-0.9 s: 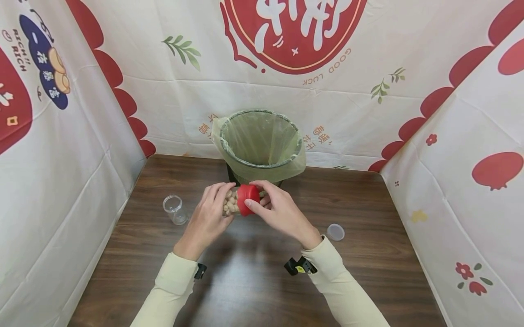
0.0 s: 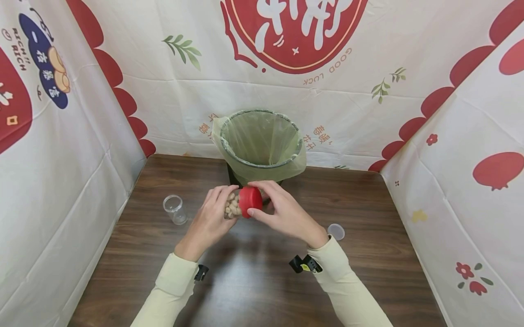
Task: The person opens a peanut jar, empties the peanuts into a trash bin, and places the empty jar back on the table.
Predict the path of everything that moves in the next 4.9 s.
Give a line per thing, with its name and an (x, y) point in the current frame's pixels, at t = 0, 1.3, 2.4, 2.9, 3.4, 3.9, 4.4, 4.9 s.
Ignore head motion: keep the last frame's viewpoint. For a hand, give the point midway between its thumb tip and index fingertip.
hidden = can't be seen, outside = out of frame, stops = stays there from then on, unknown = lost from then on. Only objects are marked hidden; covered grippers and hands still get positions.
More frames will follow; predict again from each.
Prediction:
clear plastic peanut jar: (232, 204) (234, 205) (234, 203) (231, 195) (226, 191) (222, 190) stops
red jar lid: (251, 202) (252, 203) (259, 199) (283, 186) (322, 163) (328, 177) (325, 194) (323, 206)
left hand: (246, 202) (246, 202) (242, 201) (239, 195) (235, 192) stops
right hand: (256, 198) (259, 197) (265, 197) (290, 184) (328, 161) (336, 175) (332, 194) (331, 204)

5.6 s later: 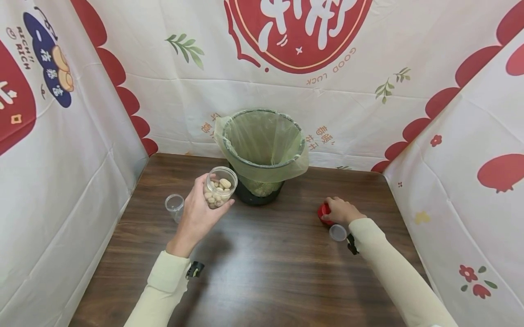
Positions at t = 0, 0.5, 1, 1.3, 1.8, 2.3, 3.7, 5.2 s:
clear plastic peanut jar: (219, 187) (215, 182) (202, 162) (201, 154) (208, 145) (217, 135) (245, 94) (253, 118)
left hand: (231, 189) (227, 183) (211, 163) (210, 156) (215, 145) (222, 137) (245, 91) (258, 108)
right hand: (333, 210) (335, 202) (330, 176) (327, 154) (314, 131) (303, 124) stops

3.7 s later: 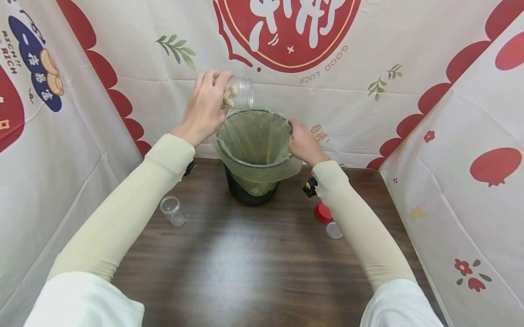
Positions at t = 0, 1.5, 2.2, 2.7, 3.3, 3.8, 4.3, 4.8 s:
clear plastic peanut jar: (237, 94) (246, 118) (245, 125) (245, 112) (246, 117) (244, 122) (244, 105) (240, 120)
left hand: (237, 91) (250, 108) (250, 112) (250, 103) (249, 107) (246, 112) (246, 97) (239, 110)

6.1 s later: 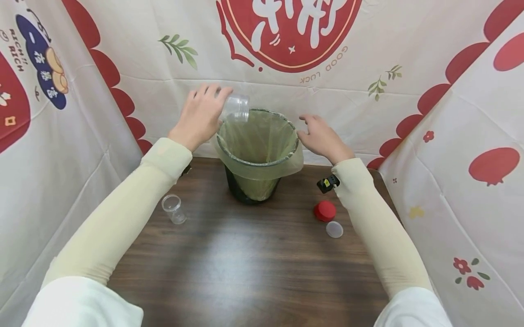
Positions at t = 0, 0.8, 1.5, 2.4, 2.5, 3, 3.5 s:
clear plastic peanut jar: (233, 108) (220, 126) (209, 164) (207, 193) (208, 195) (207, 203) (206, 206)
left hand: (234, 102) (225, 129) (220, 165) (215, 195) (215, 198) (216, 205) (213, 208)
right hand: (308, 123) (320, 150) (322, 181) (315, 201) stops

